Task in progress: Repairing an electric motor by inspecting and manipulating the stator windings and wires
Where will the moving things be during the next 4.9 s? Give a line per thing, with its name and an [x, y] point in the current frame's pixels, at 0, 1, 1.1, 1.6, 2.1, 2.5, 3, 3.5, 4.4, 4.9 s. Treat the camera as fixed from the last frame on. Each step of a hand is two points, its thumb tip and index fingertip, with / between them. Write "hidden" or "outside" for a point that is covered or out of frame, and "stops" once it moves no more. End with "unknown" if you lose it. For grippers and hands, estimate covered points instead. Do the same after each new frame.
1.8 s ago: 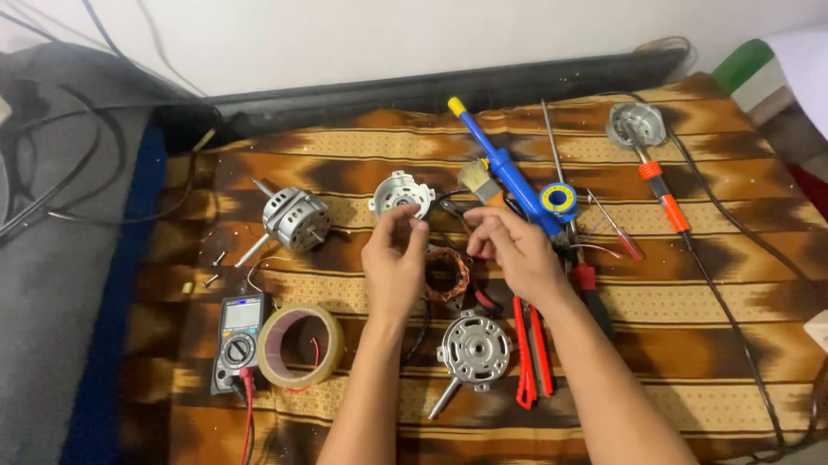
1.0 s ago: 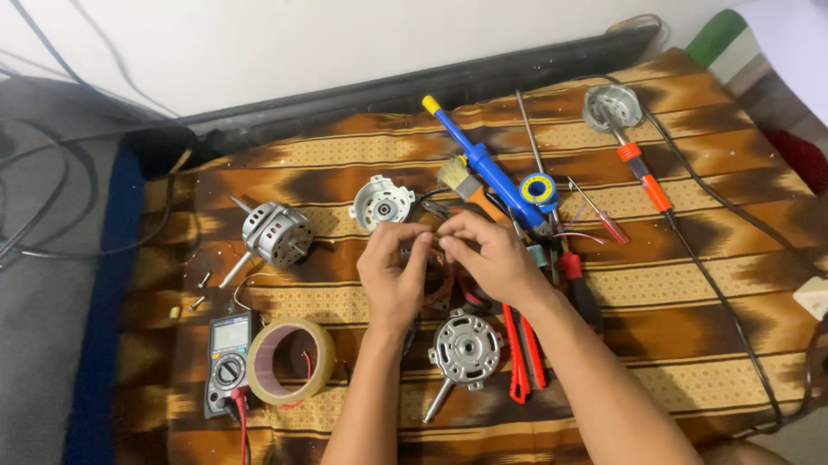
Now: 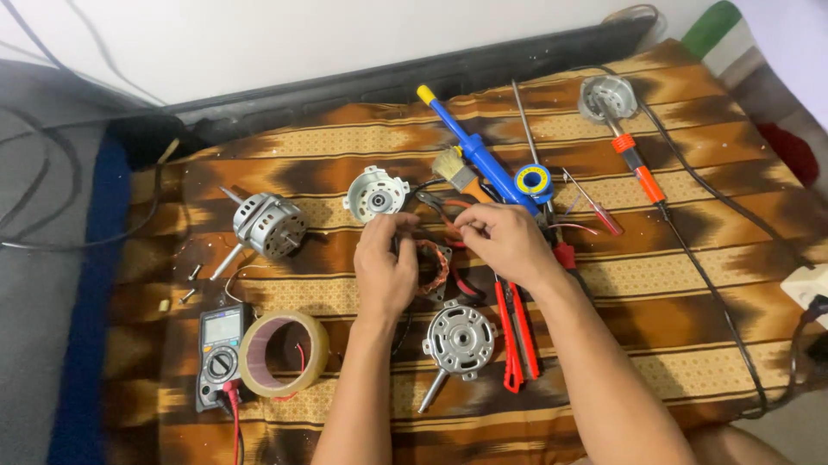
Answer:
left hand: [405, 234]/[418, 222] [425, 236]/[420, 234] [421, 239]/[416, 229] [418, 246]/[423, 234] [416, 251]/[418, 238] [410, 249]/[407, 235] [413, 247]/[418, 243] [427, 256]/[426, 253] [429, 251]/[427, 251] [433, 255]/[429, 256]
right hand: [466, 231]/[458, 227] [461, 224]/[458, 218] [463, 228]/[459, 224] [461, 237]/[460, 234] [456, 238]/[454, 233] [457, 239]/[455, 235] [451, 241]/[449, 238] [445, 241]/[444, 236] [439, 246]/[439, 240] [442, 246]/[432, 243]

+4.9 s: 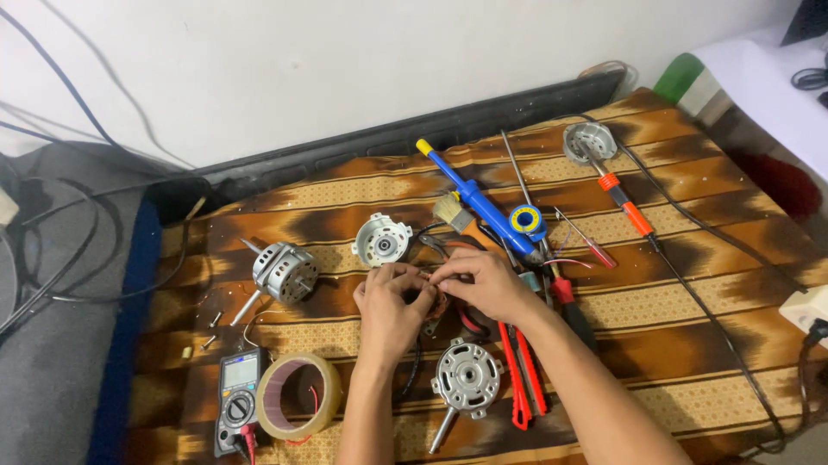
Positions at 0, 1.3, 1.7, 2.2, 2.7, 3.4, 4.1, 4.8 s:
thin copper wire strand: [430, 280] [428, 277] [443, 278] [436, 268] stops
left hand: [433, 292]/[429, 294] [428, 283]/[430, 286] [431, 293]/[431, 286] [415, 299]/[419, 291] [415, 301]/[419, 295] [435, 272]/[430, 254] [413, 271]/[408, 268] [417, 277]/[413, 272]
right hand: [441, 283]/[432, 281] [432, 283]/[442, 290] [454, 269]/[455, 268] [446, 259]/[441, 262] [444, 251]/[439, 253] [443, 269]/[434, 264] [437, 260]/[433, 258] [454, 266]/[443, 262]

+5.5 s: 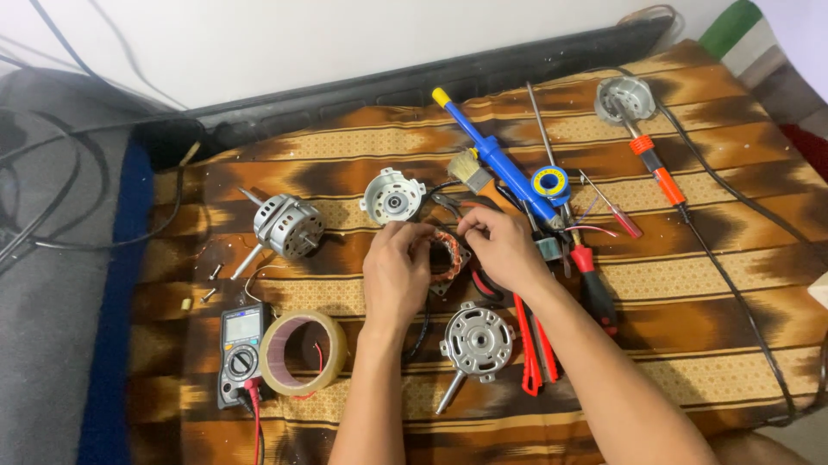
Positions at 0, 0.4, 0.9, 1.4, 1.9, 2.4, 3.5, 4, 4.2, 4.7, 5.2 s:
thin copper wire strand: [449, 231] [446, 231] [451, 235] [452, 235] [450, 237] [459, 226] [188, 195] [418, 223] [415, 228] [416, 231] [446, 231]
left hand: [428, 244]/[432, 233] [429, 241]/[432, 231] [443, 255]/[434, 249] [444, 247]/[440, 245] [443, 252]/[439, 249] [448, 253]/[441, 247] [159, 204]/[156, 202] [374, 206]/[379, 197] [379, 207]/[382, 201] [387, 204]/[390, 209] [443, 231]/[439, 237]
right hand: [472, 236]/[460, 234] [463, 237]/[452, 234] [456, 235]/[447, 229] [464, 232]/[454, 226] [459, 236]/[452, 224] [472, 218]/[481, 198] [491, 191]/[490, 179] [435, 257]/[433, 226] [436, 250]/[433, 249] [435, 239]/[430, 243] [448, 228]/[441, 222]

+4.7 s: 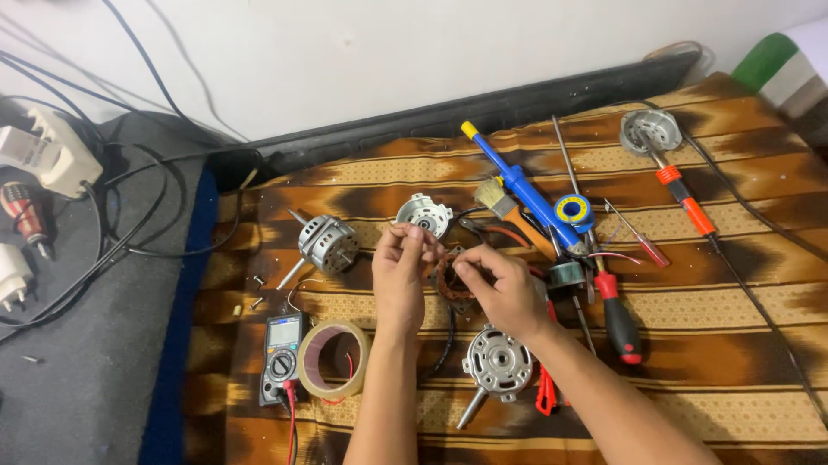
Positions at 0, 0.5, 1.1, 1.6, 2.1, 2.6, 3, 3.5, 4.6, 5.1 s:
thin copper wire strand: [440, 253] [468, 254] [468, 257] [468, 253] [481, 258] [471, 261] [467, 251] [465, 247] [472, 249] [462, 247]
left hand: [415, 228]/[418, 232] [465, 254]/[461, 259] [466, 255]/[462, 261] [465, 249]/[465, 261] [481, 256]/[479, 235] [472, 254]/[473, 249] [458, 245]/[459, 250] [448, 240]/[451, 244] [460, 243]/[459, 247] [447, 237]/[445, 246]
right hand: [456, 260]/[452, 264] [469, 251]/[462, 246] [471, 259]/[467, 253] [475, 256]/[466, 248] [474, 264]/[461, 264] [467, 267]/[464, 283] [477, 250]/[474, 250] [484, 242]/[475, 264] [486, 246]/[477, 264] [479, 250]/[472, 256]

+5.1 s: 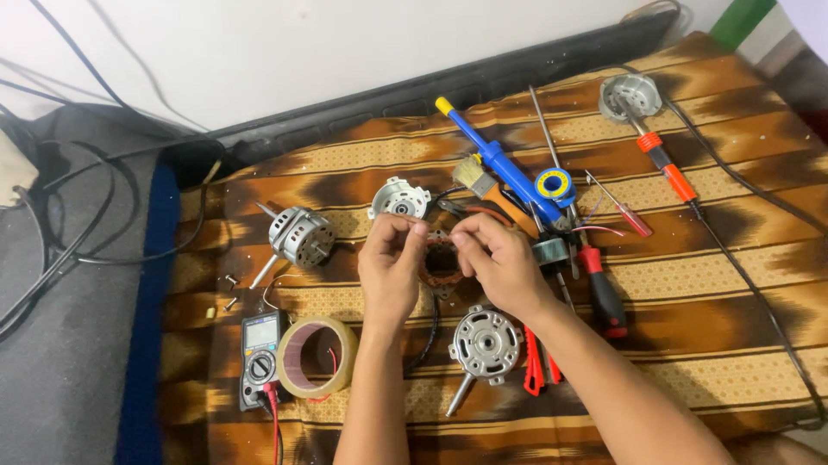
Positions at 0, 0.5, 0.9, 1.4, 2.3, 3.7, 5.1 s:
thin copper wire strand: [439, 232] [421, 218] [439, 237] [451, 241] [447, 240] [420, 230] [447, 240]
left hand: [421, 224]/[420, 233] [358, 218]/[364, 227] [423, 224]/[421, 232] [445, 237]/[442, 241] [434, 244]/[435, 249] [381, 217]/[397, 228] [428, 240]/[433, 238]
right hand: [456, 235]/[449, 241] [493, 222]/[487, 235] [450, 246]/[448, 235] [451, 245]/[449, 237] [455, 240]/[452, 240] [489, 223]/[487, 235] [470, 235]/[465, 243]

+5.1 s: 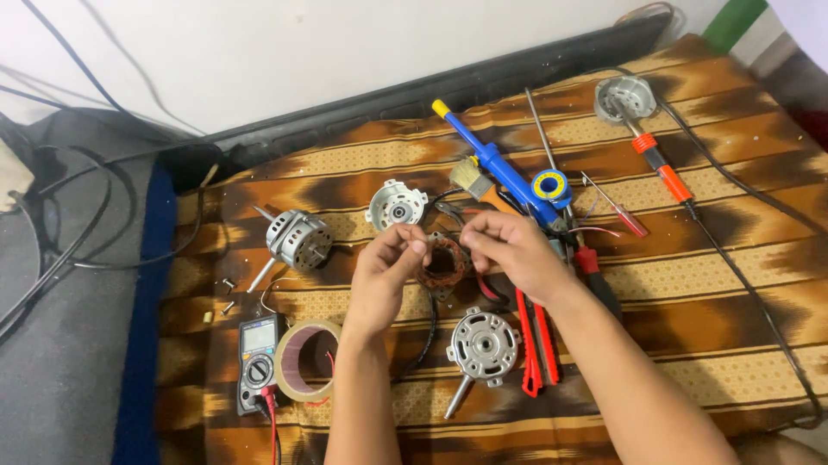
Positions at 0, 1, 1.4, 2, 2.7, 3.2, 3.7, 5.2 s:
thin copper wire strand: [444, 242] [401, 253] [429, 229] [422, 237] [447, 248] [447, 237] [451, 240] [458, 233]
left hand: [424, 242]/[429, 239] [368, 221]/[370, 219] [390, 225]/[392, 226] [408, 236]/[415, 240] [445, 249]/[444, 251] [437, 239]/[440, 244] [446, 238]/[448, 240] [443, 237]/[440, 238]
right hand: [467, 237]/[461, 244] [448, 282]/[457, 292] [506, 232]/[509, 247] [517, 212]/[498, 180] [449, 252]/[444, 243] [469, 237]/[457, 230] [450, 238]/[449, 240] [481, 228]/[493, 211]

